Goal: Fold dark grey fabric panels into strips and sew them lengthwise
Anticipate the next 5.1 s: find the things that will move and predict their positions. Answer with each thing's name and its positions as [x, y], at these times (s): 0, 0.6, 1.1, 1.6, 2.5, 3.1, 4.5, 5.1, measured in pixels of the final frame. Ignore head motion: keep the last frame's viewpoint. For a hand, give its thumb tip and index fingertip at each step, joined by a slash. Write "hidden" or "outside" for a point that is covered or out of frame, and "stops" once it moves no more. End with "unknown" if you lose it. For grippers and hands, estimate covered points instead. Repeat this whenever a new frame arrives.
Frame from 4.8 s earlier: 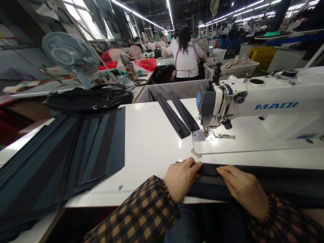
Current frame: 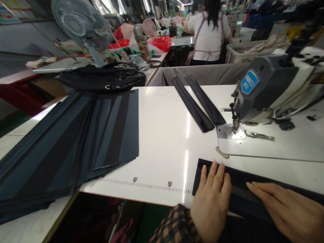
dark grey folded fabric strip: [256, 196] [267, 204] [280, 197] [276, 193] [280, 202] [277, 199] [254, 192] [273, 198]
left hand: [228, 193]/[232, 177] [243, 224]/[234, 179] [225, 196]/[229, 183] [223, 183]/[220, 178] [225, 187]/[230, 177] [230, 194]/[230, 178] [227, 195]/[230, 183] [227, 187]/[231, 176]
right hand: [270, 203]/[250, 191] [258, 217]/[244, 191] [255, 213]/[242, 187] [251, 184]/[252, 187] [255, 192]/[242, 180] [249, 197]/[243, 176] [266, 196]/[242, 179] [253, 212]/[243, 186]

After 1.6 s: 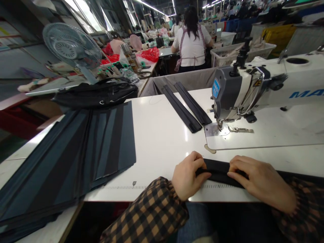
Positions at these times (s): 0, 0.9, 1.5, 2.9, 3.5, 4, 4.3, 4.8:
dark grey folded fabric strip: [251, 177] [254, 184] [252, 181] [235, 179] [248, 181] [250, 177] [251, 177] [257, 180]
left hand: [209, 175]/[206, 171] [211, 179]/[216, 170] [215, 184]/[215, 171] [213, 185]/[216, 175] [213, 178]/[217, 168] [212, 179]/[215, 174] [212, 174]/[208, 170] [210, 170]/[208, 168]
right hand: [233, 173]/[234, 175] [236, 179]/[226, 171] [232, 184]/[226, 168] [245, 182]/[227, 170] [233, 195]/[227, 176] [239, 183]/[229, 180] [233, 174]/[237, 177] [234, 170]/[232, 168]

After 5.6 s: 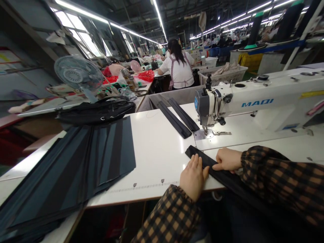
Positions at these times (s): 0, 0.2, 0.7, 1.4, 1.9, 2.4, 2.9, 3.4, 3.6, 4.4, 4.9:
dark grey folded fabric strip: [234, 184] [226, 191] [226, 202] [222, 183] [219, 171] [215, 161] [214, 158] [218, 167] [219, 167] [219, 168] [218, 163]
left hand: [207, 168]/[202, 158] [207, 159]/[206, 150] [219, 161]/[220, 153] [217, 164]/[215, 153] [208, 153]/[207, 144] [205, 147]/[207, 143] [207, 149]/[204, 136] [208, 159]/[209, 146] [209, 154]/[208, 144] [208, 155]/[207, 143] [208, 151]/[206, 141]
right hand: [214, 169]/[224, 172] [212, 165]/[221, 174] [221, 172]/[229, 180] [222, 166]/[214, 154] [220, 162]/[212, 151] [217, 158]/[210, 146] stops

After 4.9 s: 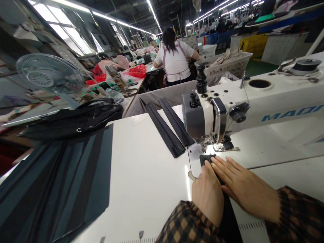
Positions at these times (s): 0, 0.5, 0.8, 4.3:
dark grey folded fabric strip: [227, 206] [227, 200] [226, 200] [222, 198]
left hand: [210, 182]/[207, 164] [211, 171]/[206, 155] [211, 170]/[206, 155] [215, 167]/[213, 157]
right hand: [222, 185]/[211, 166] [218, 174]/[207, 158] [217, 172]/[207, 157] [236, 179]/[225, 163]

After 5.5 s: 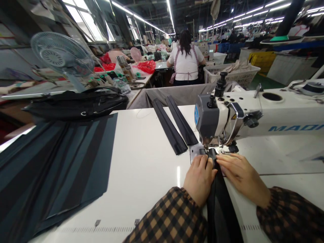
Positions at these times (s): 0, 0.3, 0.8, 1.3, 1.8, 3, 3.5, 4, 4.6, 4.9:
dark grey folded fabric strip: [221, 199] [221, 217] stops
left hand: [217, 171]/[215, 162] [212, 162]/[214, 158] [217, 224]/[225, 212] [224, 139]/[227, 140] [219, 206]/[227, 214] [226, 167]/[223, 164] [197, 173]/[206, 165] [209, 167]/[215, 154] [221, 197]/[225, 196] [222, 193]/[223, 194]
right hand: [225, 169]/[218, 160] [221, 168]/[213, 161] [242, 186]/[222, 173] [260, 138]/[251, 138] [253, 170]/[233, 160] [221, 171]/[218, 172] [209, 145]/[209, 150] [218, 162]/[219, 168] [249, 197]/[247, 203] [248, 198]/[241, 194]

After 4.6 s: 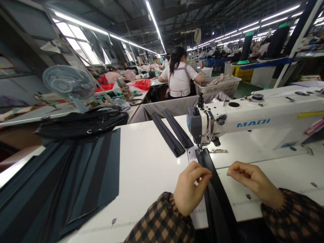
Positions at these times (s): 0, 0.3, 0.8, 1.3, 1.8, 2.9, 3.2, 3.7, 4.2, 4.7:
left hand: [210, 176]/[213, 176] [210, 173]/[211, 174] [205, 160]/[205, 161] [200, 149]/[202, 149] [198, 150]/[201, 150] [200, 149]/[203, 150] [201, 148]/[203, 150] [201, 149]/[204, 149] [203, 148]/[204, 150] [205, 159]/[208, 153]
right hand: [229, 174]/[230, 180] [229, 175]/[226, 176] [215, 156]/[215, 158] [211, 147]/[213, 149] stops

